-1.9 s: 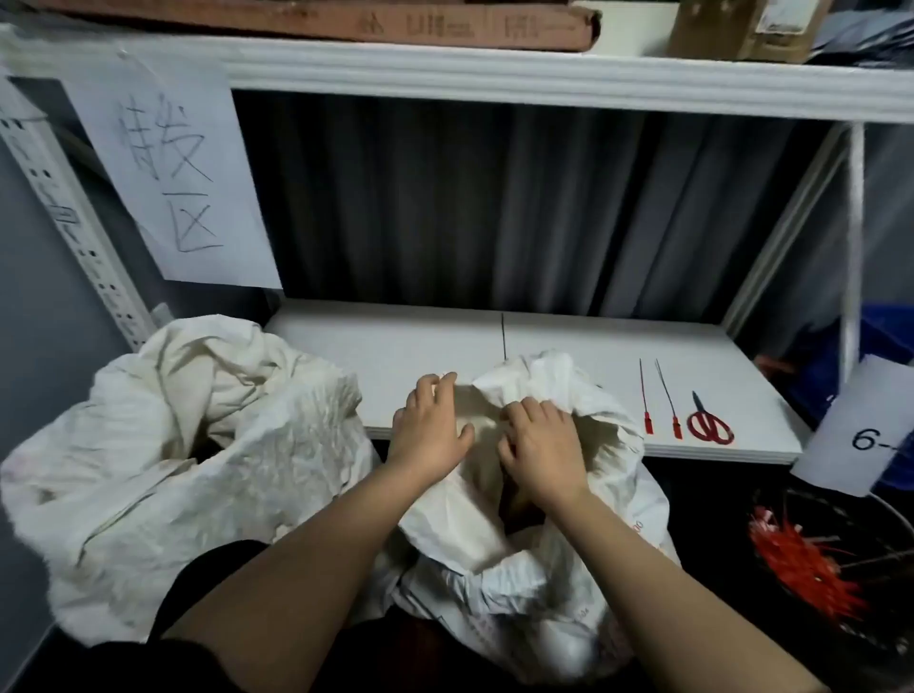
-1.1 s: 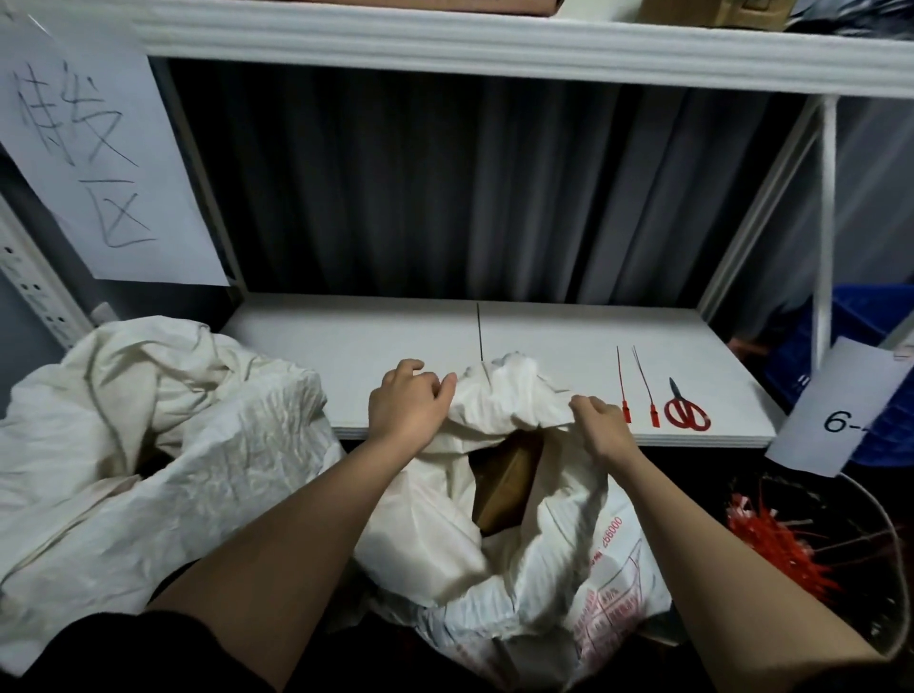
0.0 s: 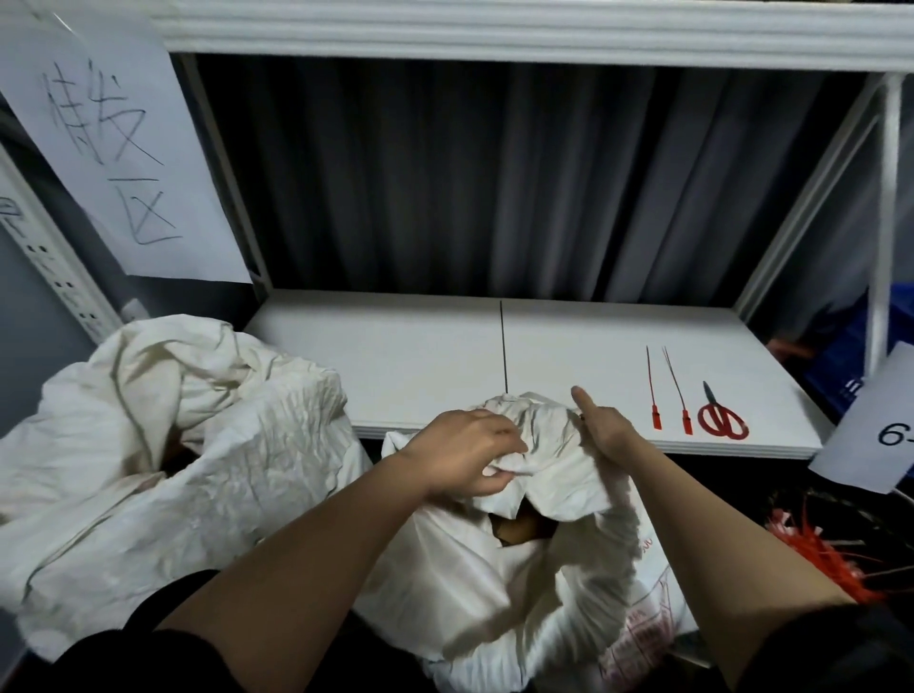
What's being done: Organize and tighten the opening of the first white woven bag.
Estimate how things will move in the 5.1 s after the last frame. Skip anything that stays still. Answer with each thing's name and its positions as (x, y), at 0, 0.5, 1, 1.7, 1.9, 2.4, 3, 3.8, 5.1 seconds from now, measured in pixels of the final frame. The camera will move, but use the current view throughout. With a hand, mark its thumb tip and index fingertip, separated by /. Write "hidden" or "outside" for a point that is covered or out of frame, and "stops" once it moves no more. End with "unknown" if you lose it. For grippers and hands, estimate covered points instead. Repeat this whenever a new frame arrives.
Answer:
white woven bag with red print: (517, 550) (520, 559) (520, 559) (522, 539) (510, 539) (500, 531) (496, 526) (526, 479) (540, 456)
left hand: (506, 472)/(514, 457) (521, 495)/(504, 469) (516, 496)/(496, 462) (530, 448)/(532, 419) (487, 378)/(473, 355) (448, 344)/(436, 351) (428, 396)/(425, 368) (348, 311)/(354, 290) (408, 352)/(361, 323)
right hand: (570, 390)/(568, 433) (550, 468)/(594, 425) (548, 456)/(589, 441) (538, 369)/(531, 351) (546, 385)/(530, 367) (560, 378)/(564, 329) (577, 353)/(594, 350) (645, 310)/(672, 281) (660, 241)/(650, 230)

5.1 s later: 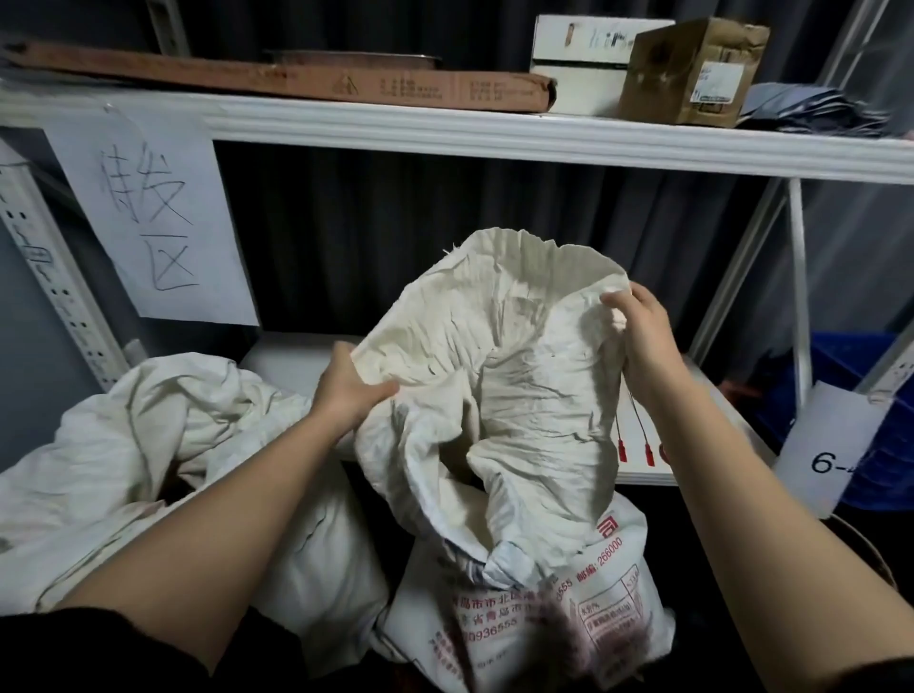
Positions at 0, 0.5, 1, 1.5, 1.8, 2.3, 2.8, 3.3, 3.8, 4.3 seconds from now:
white woven bag with red print: (514, 472) (505, 469) (519, 457) (515, 459) (508, 462) (517, 466) (520, 473) (513, 470) (523, 459) (547, 444)
left hand: (402, 384)/(361, 360) (353, 325)/(318, 325) (354, 332)/(365, 342) (400, 347)/(400, 357) (354, 319)/(340, 312) (363, 326)/(318, 294) (347, 276)/(341, 245) (328, 262)/(328, 223) (377, 258)/(383, 282) (429, 176)/(429, 199)
right hand: (601, 297)/(595, 287) (568, 458)/(563, 442) (604, 299)/(602, 285) (626, 312)/(606, 280) (593, 368)/(597, 364) (631, 311)/(652, 267) (572, 268)/(616, 210) (526, 296)/(507, 253) (564, 229)/(566, 265) (582, 204)/(575, 149)

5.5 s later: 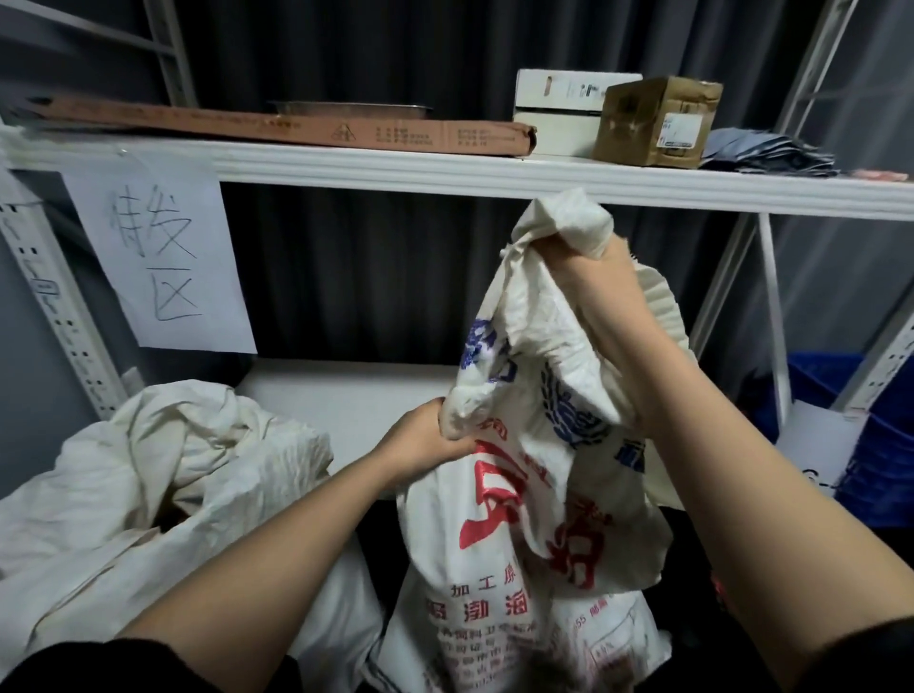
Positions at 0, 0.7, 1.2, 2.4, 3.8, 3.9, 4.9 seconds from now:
white woven bag with red print: (543, 472) (529, 479) (521, 496) (506, 509) (494, 488) stops
left hand: (483, 447)/(470, 427) (480, 353)/(481, 350) (465, 443)/(445, 439) (453, 416)/(471, 403) (420, 354)/(425, 335) (435, 346)/(426, 338) (426, 405)/(441, 385)
right hand: (532, 242)/(527, 235) (539, 279)/(532, 270) (526, 284)/(552, 286) (517, 294)/(535, 295) (532, 313)/(523, 325) (527, 289)/(513, 299) (532, 256)/(549, 233)

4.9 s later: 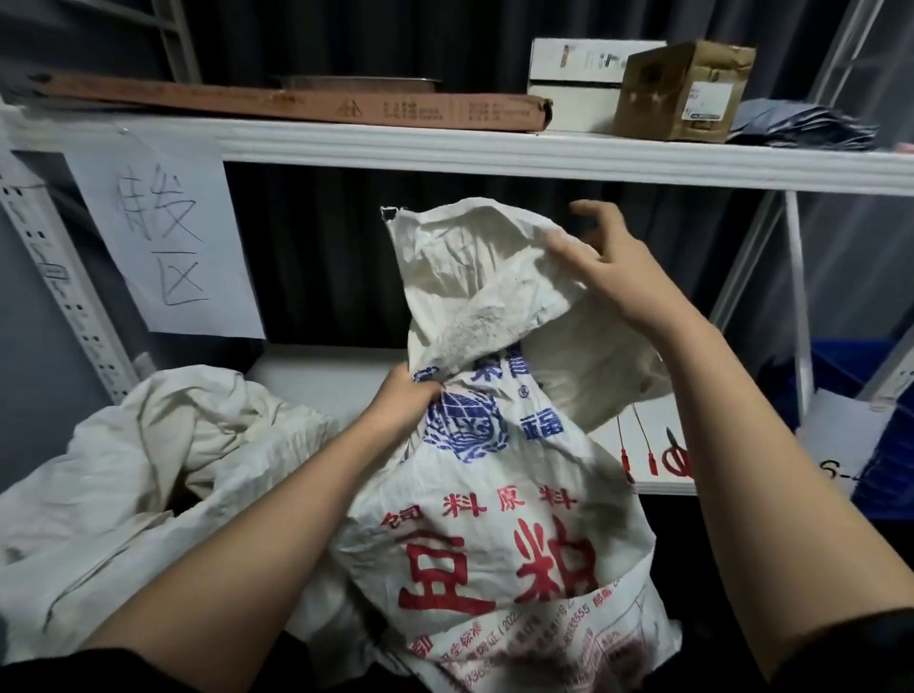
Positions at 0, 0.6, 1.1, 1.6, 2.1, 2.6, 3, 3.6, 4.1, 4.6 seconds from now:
white woven bag with red print: (500, 479) (509, 473) (510, 481) (509, 487) (509, 483) (501, 473) (509, 462) (496, 466) (486, 471) (491, 482)
left hand: (435, 392)/(450, 372) (458, 321)/(456, 348) (501, 364)/(492, 343) (490, 403)/(499, 375) (465, 404)/(476, 394) (456, 343)/(452, 338) (464, 359)/(467, 344) (471, 320)/(467, 319) (515, 347)/(470, 321) (457, 344)/(460, 346)
right hand: (547, 236)/(565, 212) (558, 290)/(543, 293) (524, 265)/(520, 255) (501, 256)/(544, 262) (577, 216)/(587, 263) (592, 324)/(592, 363) (604, 280)/(590, 288) (502, 355)/(540, 324) (478, 355)/(482, 325) (514, 347)/(526, 360)

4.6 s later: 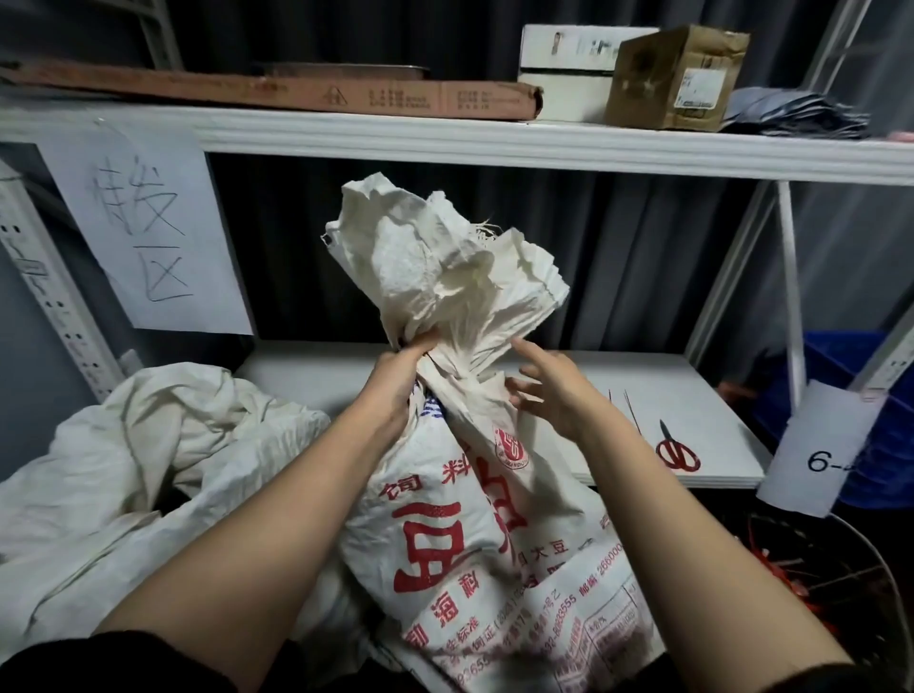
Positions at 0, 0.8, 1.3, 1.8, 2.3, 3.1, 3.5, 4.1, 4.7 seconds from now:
white woven bag with red print: (483, 479) (484, 468) (490, 465) (481, 473) (468, 477) (483, 475) (468, 472) (472, 457) (495, 473)
left hand: (447, 339)/(450, 341) (458, 339)/(453, 330) (486, 336)/(489, 343) (468, 343)/(473, 342) (455, 347)/(456, 348) (494, 383)/(494, 383) (453, 339)/(456, 350) (470, 315)/(473, 325) (503, 384)/(495, 379)
right hand: (505, 341)/(518, 355) (501, 253)/(514, 284) (485, 252)/(500, 271) (487, 318)/(492, 305) (472, 391)/(476, 407) (456, 286)/(457, 265) (426, 382)/(459, 332) (459, 417)/(463, 375) (457, 314)/(491, 296)

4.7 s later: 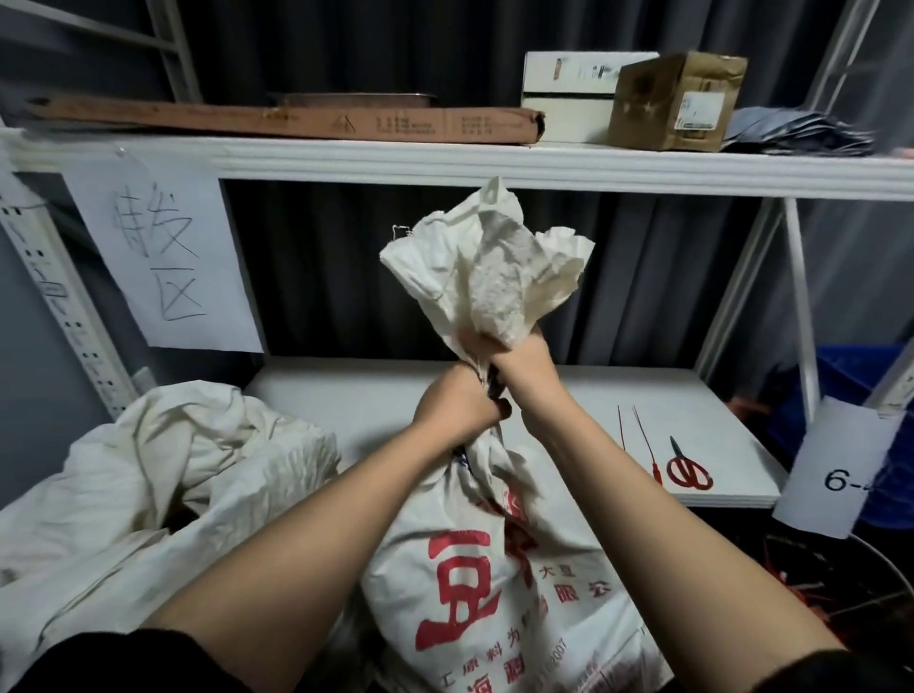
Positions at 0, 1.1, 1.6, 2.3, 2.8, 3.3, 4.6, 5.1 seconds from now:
white woven bag with red print: (500, 493) (518, 498) (517, 501) (509, 513) (515, 543) (518, 561) (525, 550) (525, 558)
left hand: (508, 403)/(499, 397) (514, 422)/(487, 400) (486, 435)/(491, 412) (500, 453)/(505, 440) (490, 443)/(476, 405) (499, 435)/(487, 411) (512, 438)/(461, 429) (481, 450)/(463, 414)
right hand: (461, 334)/(495, 315) (526, 318)/(536, 316) (502, 325)/(499, 326) (507, 373)/(456, 355) (509, 428)/(512, 403) (508, 466)/(497, 483) (519, 403)/(529, 385) unknown

